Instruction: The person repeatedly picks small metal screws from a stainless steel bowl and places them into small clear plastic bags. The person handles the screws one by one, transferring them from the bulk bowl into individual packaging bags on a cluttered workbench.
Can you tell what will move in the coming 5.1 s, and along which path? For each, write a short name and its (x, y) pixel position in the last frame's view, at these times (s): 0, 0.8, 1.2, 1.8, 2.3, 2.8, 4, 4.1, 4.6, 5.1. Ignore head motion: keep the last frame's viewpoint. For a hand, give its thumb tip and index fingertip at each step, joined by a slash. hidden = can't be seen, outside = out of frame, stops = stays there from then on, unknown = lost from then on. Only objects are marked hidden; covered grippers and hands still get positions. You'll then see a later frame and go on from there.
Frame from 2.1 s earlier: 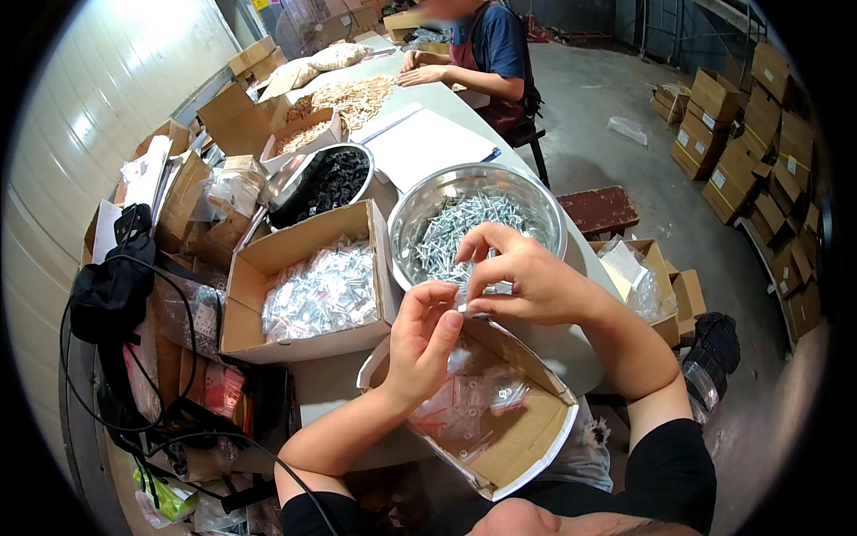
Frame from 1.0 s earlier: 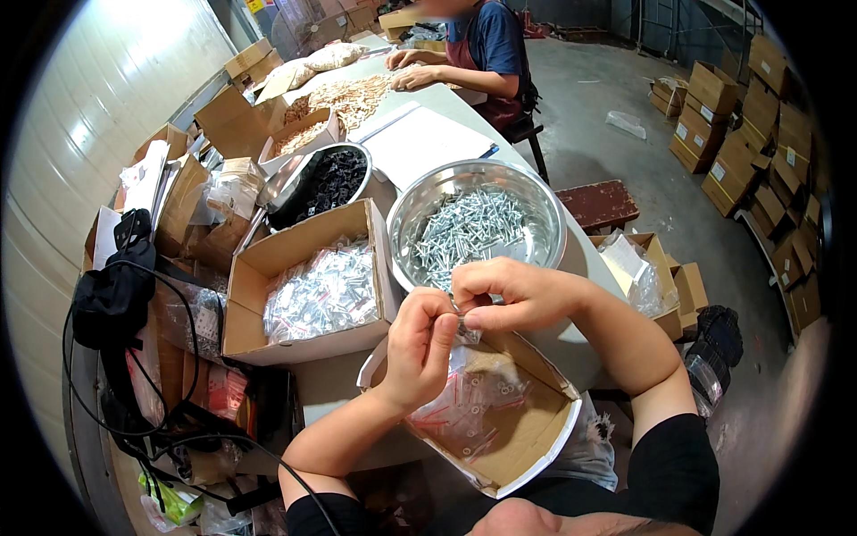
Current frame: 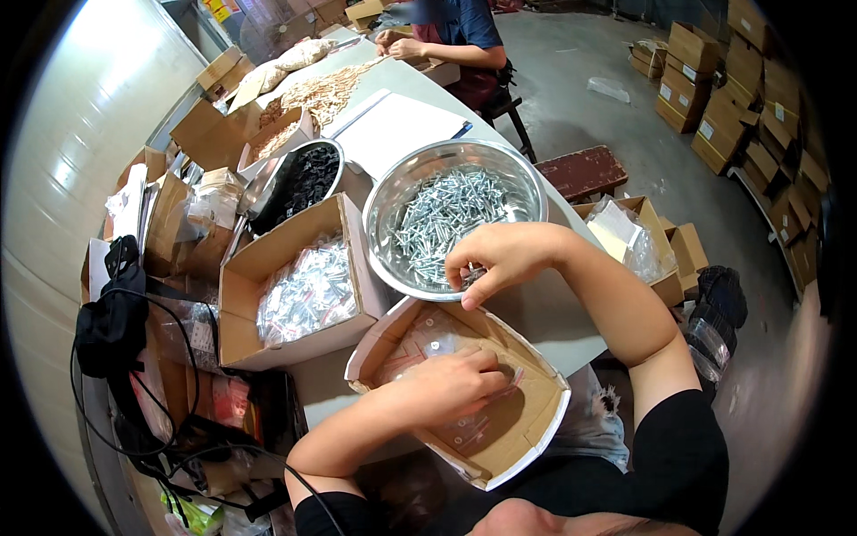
small clear zip bag: (501, 381) (499, 369) (491, 371) (462, 339) (454, 338) (453, 334) (453, 343) (453, 343) (453, 339) (443, 314)
few silver screws: (467, 279) (453, 234) (459, 236) (453, 242) (451, 245) (447, 297) (444, 325) (440, 328) (453, 341) (443, 320)
left hand: (480, 404)/(500, 383) (489, 363)/(487, 350) (485, 342)/(488, 331) (466, 324)/(465, 325) (464, 315)/(467, 305) (466, 318)/(459, 323) (480, 334)/(480, 306) (477, 335)/(479, 310) (442, 322)/(472, 310) (433, 298)/(432, 299)
right hand: (470, 310)/(463, 287) (457, 222)/(440, 220) (458, 221)/(450, 224) (457, 228)/(440, 232) (459, 234)/(445, 236) (457, 297)/(445, 289) (460, 332)/(444, 322) (464, 326)/(447, 318) (461, 323)/(439, 313) (454, 300)/(452, 289)

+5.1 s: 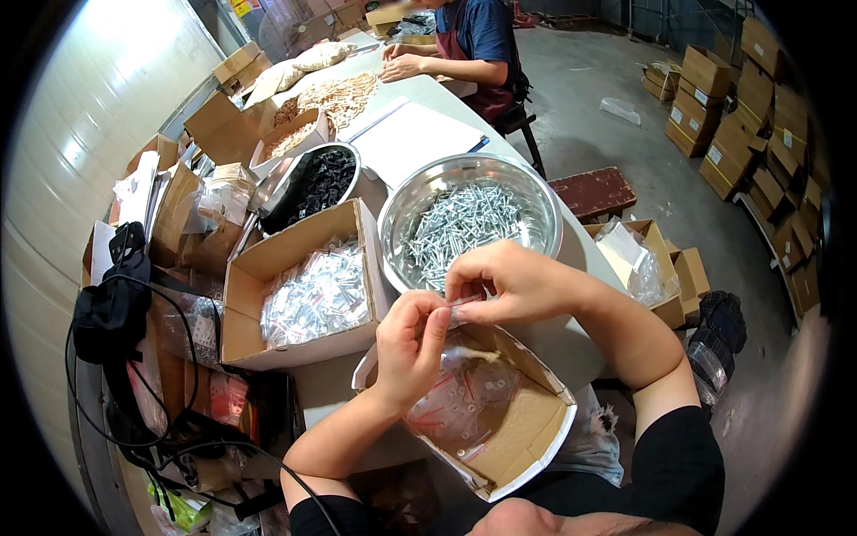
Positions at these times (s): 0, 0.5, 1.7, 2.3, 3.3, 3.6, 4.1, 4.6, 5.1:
small clear zip bag: (454, 326) (407, 320) hidden hidden hidden hidden hidden hidden hidden
small clear zip bag: hidden hidden (493, 367) (481, 341) (466, 364) (472, 346) (467, 343) (465, 341) (462, 353)
few silver screws: (454, 332) (407, 323) hidden hidden hidden hidden hidden hidden hidden
few silver screws: hidden hidden (479, 285) (483, 283) (483, 282) (482, 280) (481, 277) (479, 296) (474, 318)
left hand: (445, 309)/(444, 310) (395, 297)/(397, 304) (484, 358)/(493, 350) (467, 340)/(478, 331) (476, 352)/(464, 351) (472, 333)/(479, 330) (472, 333)/(474, 326) (470, 341)/(469, 337) (482, 361)/(466, 346)
right hand: (467, 312)/(465, 302) (470, 300)/(476, 295) (488, 282)/(478, 283) (490, 276)/(474, 275) (489, 274)/(474, 273) (485, 271)/(469, 269) (485, 265)/(471, 264) (484, 289)/(470, 288) (484, 319)/(471, 322)

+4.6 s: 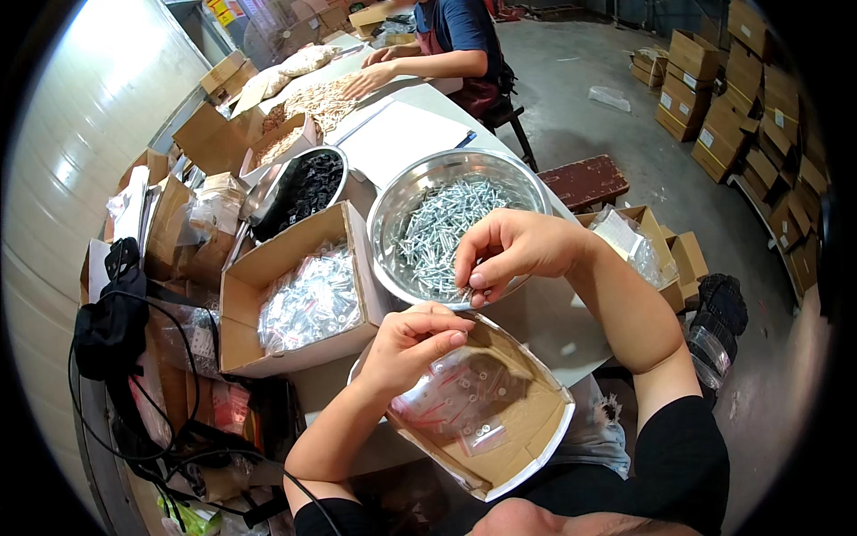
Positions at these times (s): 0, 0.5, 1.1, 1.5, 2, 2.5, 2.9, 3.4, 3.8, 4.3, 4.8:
small clear zip bag: (459, 338) (457, 350) (463, 361) (459, 362) (459, 355) (455, 356) (457, 356) (443, 349) (446, 314) (442, 325) hidden
few silver screws: (470, 292) (466, 315) (456, 349) (450, 347) (453, 345) (449, 349) (445, 352) (441, 356) (447, 322) (443, 329) hidden
left hand: (464, 337)/(463, 333) (478, 358)/(461, 343) (487, 370)/(487, 355) (490, 354)/(488, 339) (484, 355)/(486, 337) (479, 375)/(488, 345) (441, 328)/(478, 345) (417, 297)/(468, 319) (425, 310)/(436, 285) (431, 310)/(427, 308) (371, 301)/(367, 294)
right hand: (475, 285)/(461, 284) (476, 316)/(463, 319) (486, 357)/(470, 346) (467, 354)/(446, 345) (473, 340)/(450, 333) (463, 344)/(447, 335) (457, 334)/(448, 327) (456, 339)/(449, 338) (455, 313)/(455, 304) (450, 306)/(443, 295) (452, 292)/(454, 261)

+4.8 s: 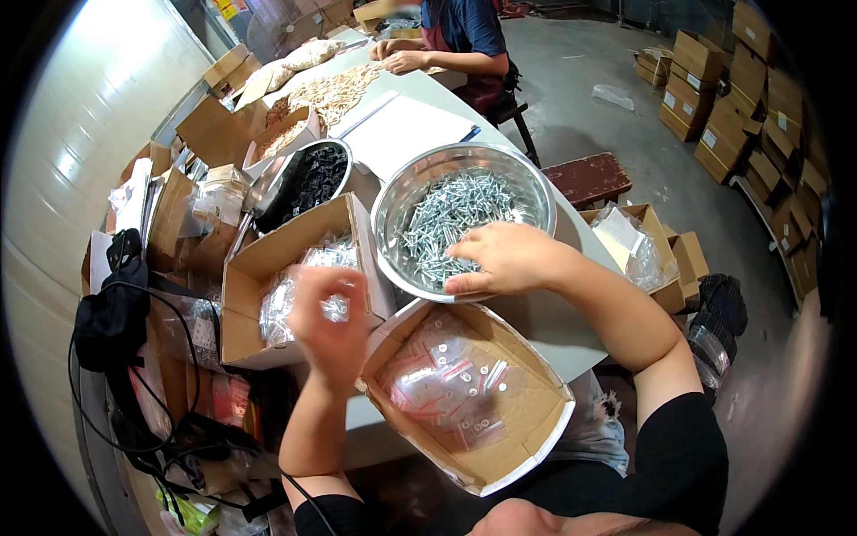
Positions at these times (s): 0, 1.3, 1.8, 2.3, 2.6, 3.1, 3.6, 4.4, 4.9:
small clear zip bag: hidden (447, 354) (442, 341) (441, 324) (450, 313) (459, 325) (462, 337) stops
few silver screws: hidden (478, 264) (480, 330) (485, 314) (482, 304) (472, 300) (463, 310) (449, 327) (454, 322)
left hand: (370, 294)/(367, 287) (452, 330)/(445, 337) (436, 307)/(428, 311) (422, 308)/(420, 309) (439, 302)/(436, 307) (462, 323)/(451, 327) (475, 329)/(464, 333) (487, 342)/(485, 325) (478, 340)/(480, 325)
right hand: (451, 286)/(453, 255) (460, 252)/(458, 256) (456, 326)/(447, 321) (456, 314)/(458, 315) (458, 297)/(457, 298) (447, 279)/(442, 281) (442, 289)/(436, 290) (435, 313)/(432, 303) (438, 334)/(434, 321)

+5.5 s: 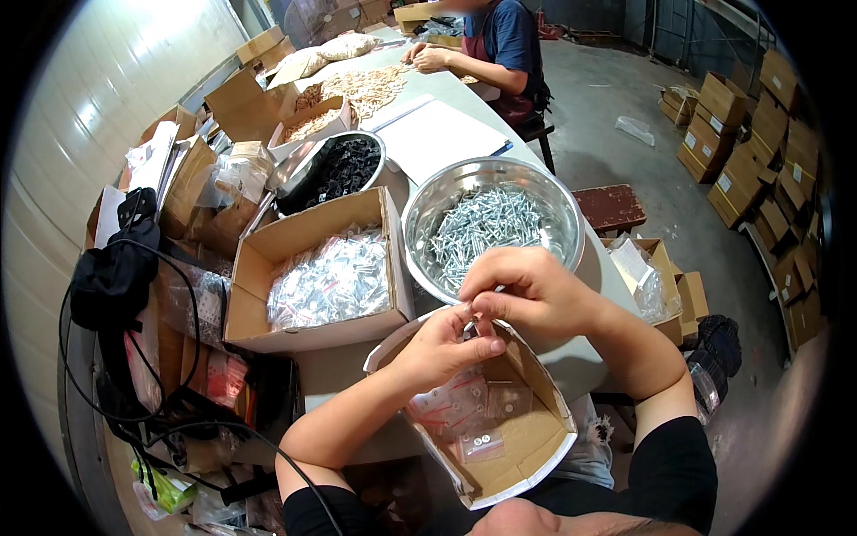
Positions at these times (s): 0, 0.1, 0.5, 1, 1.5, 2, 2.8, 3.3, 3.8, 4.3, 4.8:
small clear zip bag: (479, 338) (474, 337) (435, 308) (454, 336) (459, 353) (467, 327) hidden hidden hidden hidden hidden
small clear zip bag: hidden hidden hidden hidden hidden hidden hidden (502, 389) (489, 369) (482, 362) (489, 360)
few silver screws: (477, 331) (469, 327) (435, 311) (452, 339) (459, 359) (466, 334) hidden hidden hidden hidden hidden
few silver screws: hidden hidden hidden hidden hidden hidden hidden (488, 288) (501, 262) (504, 269) (501, 261)
left hand: (499, 343)/(492, 334) (494, 336)/(484, 335) (448, 289)/(442, 294) (425, 294)/(461, 322) (444, 303)/(488, 312) (456, 303)/(457, 302) (460, 403)/(487, 393) (501, 393)/(509, 387) (498, 353)/(488, 351) (497, 344)/(484, 351) (502, 347)/(499, 346)
right hand: (482, 307)/(472, 295) (491, 288)/(482, 277) (499, 390)/(498, 381) (499, 352)/(489, 342) (468, 328)/(466, 313) (475, 307)/(474, 297) (474, 315)/(483, 290) (492, 301)/(491, 293) (509, 265)/(508, 265) (527, 272)/(520, 264) (514, 267)/(510, 259)

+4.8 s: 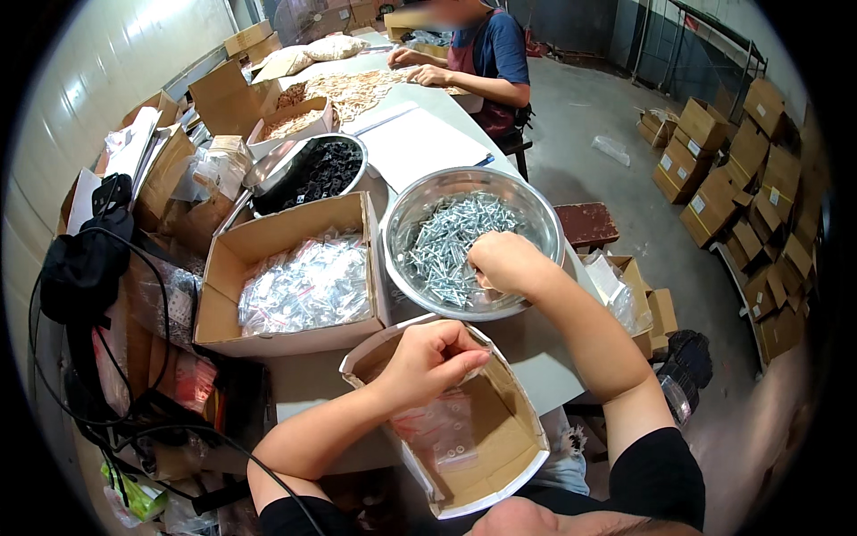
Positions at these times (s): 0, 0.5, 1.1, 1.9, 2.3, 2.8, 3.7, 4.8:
small clear zip bag: (467, 371) (464, 373) (458, 367) (454, 368) (458, 361) (456, 322) hidden hidden
few silver screws: (477, 272) (474, 272) (471, 268) (447, 355) (452, 342) (458, 326) hidden hidden
left hand: (481, 358)/(477, 357) (486, 370)/(484, 366) (482, 358)/(470, 359) (491, 367)/(486, 342) (460, 351)/(477, 350) (440, 313)/(445, 309) (374, 300)/(373, 287) (463, 361)/(472, 346)
right hand: (489, 279)/(486, 271) (488, 285)/(488, 271) (473, 276)/(471, 273) (460, 355)/(445, 344) (467, 358)/(457, 347) (465, 310)/(463, 301) (502, 273)/(492, 263) (510, 268)/(500, 261)

